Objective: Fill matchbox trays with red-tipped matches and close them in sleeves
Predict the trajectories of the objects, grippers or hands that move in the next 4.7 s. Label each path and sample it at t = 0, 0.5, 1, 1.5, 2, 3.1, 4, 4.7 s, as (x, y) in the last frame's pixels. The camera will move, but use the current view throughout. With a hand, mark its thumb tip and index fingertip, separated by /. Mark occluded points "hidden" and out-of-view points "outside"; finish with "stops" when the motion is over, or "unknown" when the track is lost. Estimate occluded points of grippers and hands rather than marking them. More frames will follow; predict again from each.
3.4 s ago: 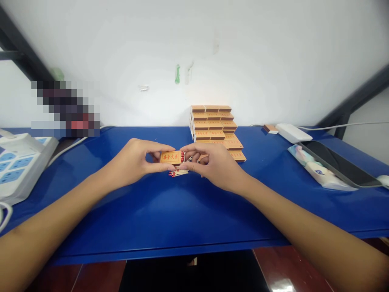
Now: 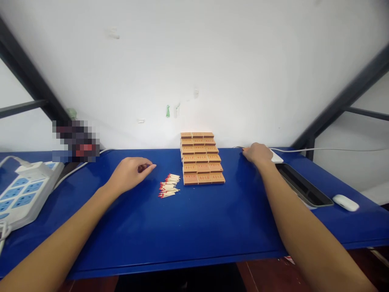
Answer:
orange matchbox sleeve: (245, 149) (178, 178) (180, 175) (232, 175) (230, 178) stops
white matchbox tray: hidden hidden (167, 179) (153, 170) (152, 172) (156, 177) (158, 182) (160, 179)
left hand: (155, 166)/(152, 168) (174, 186)/(174, 174) (173, 183)/(172, 172) (156, 178)/(155, 169) (154, 179)/(158, 167) (156, 184)/(159, 174) (162, 187)/(162, 178) (158, 184)/(162, 174)
right hand: (237, 143)/(239, 147) (179, 187)/(177, 172) (182, 171)/(186, 178) (230, 170)/(234, 168) (177, 177)/(180, 176) (176, 176)/(179, 178) (162, 180)/(164, 180) (171, 176)/(172, 177)

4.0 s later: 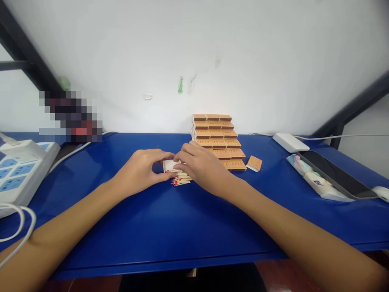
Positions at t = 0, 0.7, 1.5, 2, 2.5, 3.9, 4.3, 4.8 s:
white matchbox tray: (171, 165) (173, 162) (169, 159) (172, 164) (176, 163) (176, 159) (167, 150) (171, 155)
left hand: (176, 172)/(175, 161) (172, 168)/(175, 157) (168, 164)/(172, 153) (172, 170)/(176, 156) (179, 172)/(178, 157) (178, 167)/(175, 153) (170, 157)/(165, 144) (173, 162)/(170, 148)
right hand: (176, 164)/(178, 164) (186, 159)/(186, 160) (186, 166)/(192, 167) (183, 163)/(187, 165) (181, 162)/(183, 163) (185, 158)/(183, 159) (186, 173)/(189, 174) (188, 172)/(191, 176)

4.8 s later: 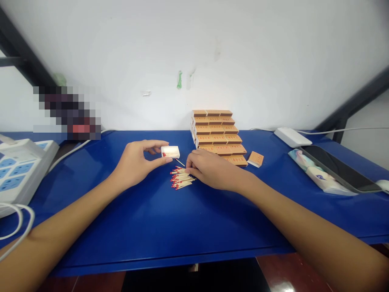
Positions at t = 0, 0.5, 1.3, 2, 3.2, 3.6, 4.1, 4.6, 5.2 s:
white matchbox tray: (170, 152) (171, 154) (172, 157) (177, 163) (176, 157) (165, 149) (168, 157) stops
left hand: (172, 159)/(169, 145) (173, 160)/(170, 146) (175, 163)/(173, 148) (181, 172)/(178, 154) (179, 165)/(175, 148) (168, 155)/(162, 140) (170, 163)/(168, 147) (171, 168)/(170, 156) (169, 165)/(164, 158)
right hand: (188, 169)/(191, 172) (185, 169)/(188, 173) (186, 172)/(191, 175) (186, 162)/(187, 166) (184, 154)/(183, 156) (177, 162)/(182, 164) (182, 173)/(186, 173) (183, 171)/(187, 176) (184, 172)/(189, 176)

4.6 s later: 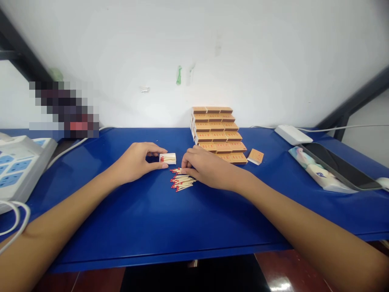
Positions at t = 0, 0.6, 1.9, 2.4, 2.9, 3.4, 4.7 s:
white matchbox tray: (168, 158) (166, 156) (178, 167) (175, 160) (178, 162) (177, 162) (179, 168)
left hand: (170, 165)/(169, 153) (168, 163)/(163, 155) (178, 176)/(175, 165) (177, 167)/(175, 158) (178, 170)/(176, 160) (178, 171)/(176, 159) (178, 176)/(178, 165)
right hand: (182, 169)/(186, 173) (183, 169)/(188, 173) (183, 161)/(186, 167) (184, 155)/(188, 156) (182, 156)/(184, 158) (187, 157)/(185, 162) (182, 164)/(183, 166)

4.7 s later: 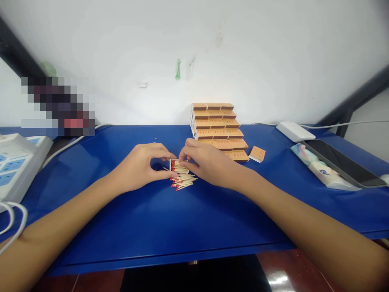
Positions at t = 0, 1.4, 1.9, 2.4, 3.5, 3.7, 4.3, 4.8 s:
white matchbox tray: (179, 166) (164, 142) (171, 155) (174, 159) (169, 152) (172, 157) (173, 158) (175, 161)
small bunch of red-tipped matches: hidden hidden hidden hidden hidden hidden (180, 174) (179, 162)
left hand: (177, 175)/(178, 163) (167, 150)/(161, 142) (173, 162)/(168, 152) (176, 168)/(172, 157) (170, 159)/(167, 150) (172, 163)/(169, 154) (174, 165)/(170, 156) (176, 168)/(174, 158)
right hand: (182, 162)/(183, 164) (164, 171)/(173, 170) (179, 151)/(181, 154) (182, 155)/(182, 159) (189, 173)/(189, 168) (187, 181)/(187, 173) (190, 174)/(191, 178) (190, 161)/(192, 165)

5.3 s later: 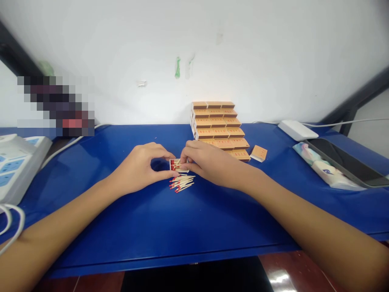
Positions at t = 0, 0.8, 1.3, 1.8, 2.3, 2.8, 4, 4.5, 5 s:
white matchbox tray: (179, 165) (180, 166) (177, 160) (178, 162) (179, 164) (179, 165) (180, 164) (171, 153) (170, 157)
left hand: (179, 174)/(177, 162) (180, 174)/(178, 163) (177, 168)/(174, 159) (177, 171)/(175, 159) (180, 174)/(177, 160) (180, 174)/(178, 163) (180, 173)/(178, 160) (172, 160)/(168, 148) (168, 162)/(167, 153)
right hand: (182, 164)/(185, 167) (188, 159)/(187, 162) (187, 159)/(195, 160) (187, 162)/(190, 164) (186, 161)/(189, 162) (185, 163)/(186, 164) (187, 158)/(190, 160) (187, 155)/(190, 157) (195, 180)/(188, 174)

